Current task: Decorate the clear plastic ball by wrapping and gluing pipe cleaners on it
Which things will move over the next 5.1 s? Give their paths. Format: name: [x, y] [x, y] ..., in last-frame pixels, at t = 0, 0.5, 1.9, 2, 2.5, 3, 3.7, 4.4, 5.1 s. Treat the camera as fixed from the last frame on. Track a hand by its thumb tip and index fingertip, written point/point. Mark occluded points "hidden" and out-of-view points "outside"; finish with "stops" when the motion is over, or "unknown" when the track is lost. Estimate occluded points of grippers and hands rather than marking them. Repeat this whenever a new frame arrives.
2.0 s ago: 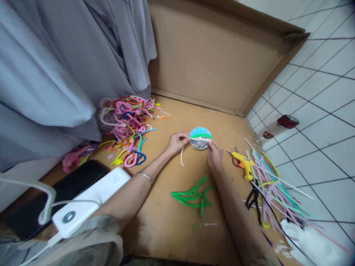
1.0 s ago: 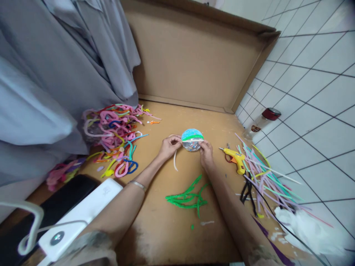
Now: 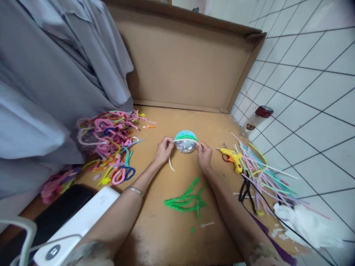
clear plastic ball with blue and green stripes: [186, 142] [187, 142] [190, 143] [189, 143] [190, 143] [190, 143] [187, 143] [183, 140] [179, 138]
cream pipe cleaner: [178, 140] [179, 141] [183, 144] [182, 144] [182, 144] [182, 144] [179, 142] [175, 137] [171, 135]
left hand: [174, 142]/[173, 144] [174, 143]/[173, 145] [180, 146]/[179, 147] [181, 146]/[179, 148] [180, 146]/[178, 147] [180, 145]/[178, 147] [177, 144]/[175, 145] [173, 143]/[171, 144] [172, 141]/[167, 142]
right hand: [198, 143]/[194, 145] [198, 142]/[195, 146] [201, 142]/[199, 148] [201, 142]/[199, 148] [200, 142]/[199, 148] [201, 142]/[199, 148] [198, 143]/[197, 145] [194, 144]/[192, 142] [190, 145]/[186, 140]

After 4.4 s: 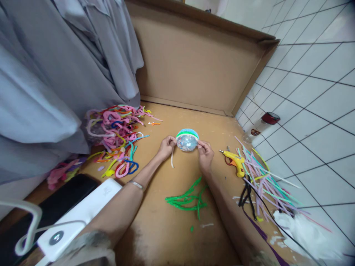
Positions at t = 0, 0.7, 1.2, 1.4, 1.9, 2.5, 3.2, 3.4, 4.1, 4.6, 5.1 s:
cream pipe cleaner: [180, 136] [176, 133] [178, 137] [178, 137] [179, 137] [183, 140] stops
right hand: [199, 144]/[197, 142] [195, 145]/[191, 140] [196, 146]/[194, 145] [197, 145]/[195, 146] [199, 146]/[196, 147] [201, 146]/[201, 146] stops

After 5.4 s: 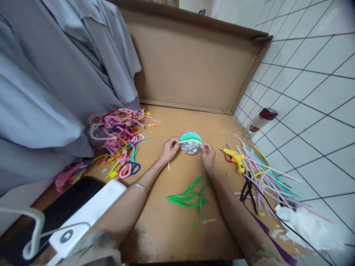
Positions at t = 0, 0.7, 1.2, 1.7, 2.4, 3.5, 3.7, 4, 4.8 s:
cream pipe cleaner: [183, 140] [185, 141] [186, 141] [184, 140] [179, 136] [178, 147] [189, 142] [197, 147] [199, 155]
left hand: [180, 143]/[178, 145] [184, 143]/[181, 145] [183, 143]/[182, 145] [180, 143]/[180, 145] [173, 135]/[172, 137] [168, 119]/[163, 129] [184, 127]/[181, 135] [194, 137]/[192, 141] [199, 134]/[203, 137]
right hand: [202, 146]/[201, 147] [203, 146]/[203, 147] [203, 146]/[203, 147] [202, 146]/[202, 147] [206, 145]/[206, 146] [187, 149]/[188, 148] [187, 147]/[187, 140] [191, 147]/[189, 139] [197, 142]/[193, 152]

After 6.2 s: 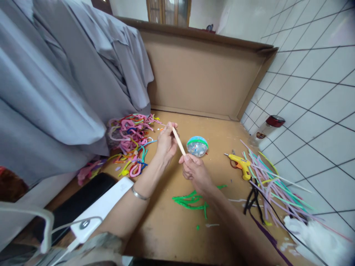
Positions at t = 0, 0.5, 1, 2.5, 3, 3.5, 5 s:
cream pipe cleaner: [179, 142] [178, 148] [173, 146] [194, 130] [194, 131] [193, 132] [189, 134]
left hand: [174, 119]/[173, 126] [166, 122]/[165, 127] [155, 117]/[153, 124] [205, 135]/[197, 144] [205, 135]/[196, 146] [202, 132]/[191, 145] [193, 126]/[191, 135]
right hand: [184, 155]/[182, 163] [180, 158]/[182, 169] [183, 159]/[183, 171] [202, 144]/[197, 151] [201, 145]/[200, 152] [203, 144]/[198, 152] [198, 151]/[201, 158]

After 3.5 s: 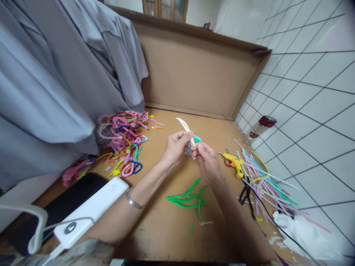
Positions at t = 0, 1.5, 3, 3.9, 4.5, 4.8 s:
cream pipe cleaner: [188, 131] [184, 132] [197, 155] [189, 149] stops
yellow hot glue gun: [235, 163] [235, 163] [235, 163] [233, 161] [230, 150] [226, 154]
left hand: [197, 131]/[186, 144] [188, 125]/[186, 133] [207, 146]/[201, 151] [191, 148]/[189, 154] stops
right hand: [198, 143]/[193, 151] [194, 150]/[196, 158] [205, 141]/[204, 145] [239, 170]/[239, 165] [230, 159]/[237, 153] [229, 162]/[233, 155]

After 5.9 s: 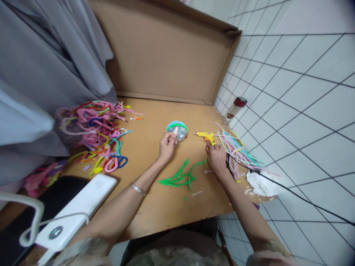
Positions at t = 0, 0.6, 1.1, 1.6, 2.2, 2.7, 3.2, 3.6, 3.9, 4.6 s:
cream pipe cleaner: [175, 133] [175, 134] [174, 137] [176, 142] [178, 137] [181, 138] [181, 138] [168, 137] [167, 135] [166, 133]
red-handled scissors: [208, 149] [208, 146] [194, 146] [201, 142] [191, 146] [192, 147] [192, 148] [196, 148] [198, 150] [197, 151]
left hand: [176, 134]/[175, 140] [177, 134]/[175, 141] [177, 134]/[176, 138] [178, 136]/[176, 141] [178, 137]/[178, 140] [181, 138]/[181, 140] [182, 139]/[182, 141] [170, 127]/[169, 131] [167, 125]/[166, 123] [166, 125]/[165, 123]
right hand: [209, 149]/[209, 149] [215, 138]/[210, 143] [194, 145]/[194, 147] [196, 143]/[198, 137] [193, 147]/[186, 141] [197, 145]/[181, 149] [198, 143]/[181, 150] [190, 148]/[195, 146] [197, 151]/[198, 152] [171, 145]/[168, 149]

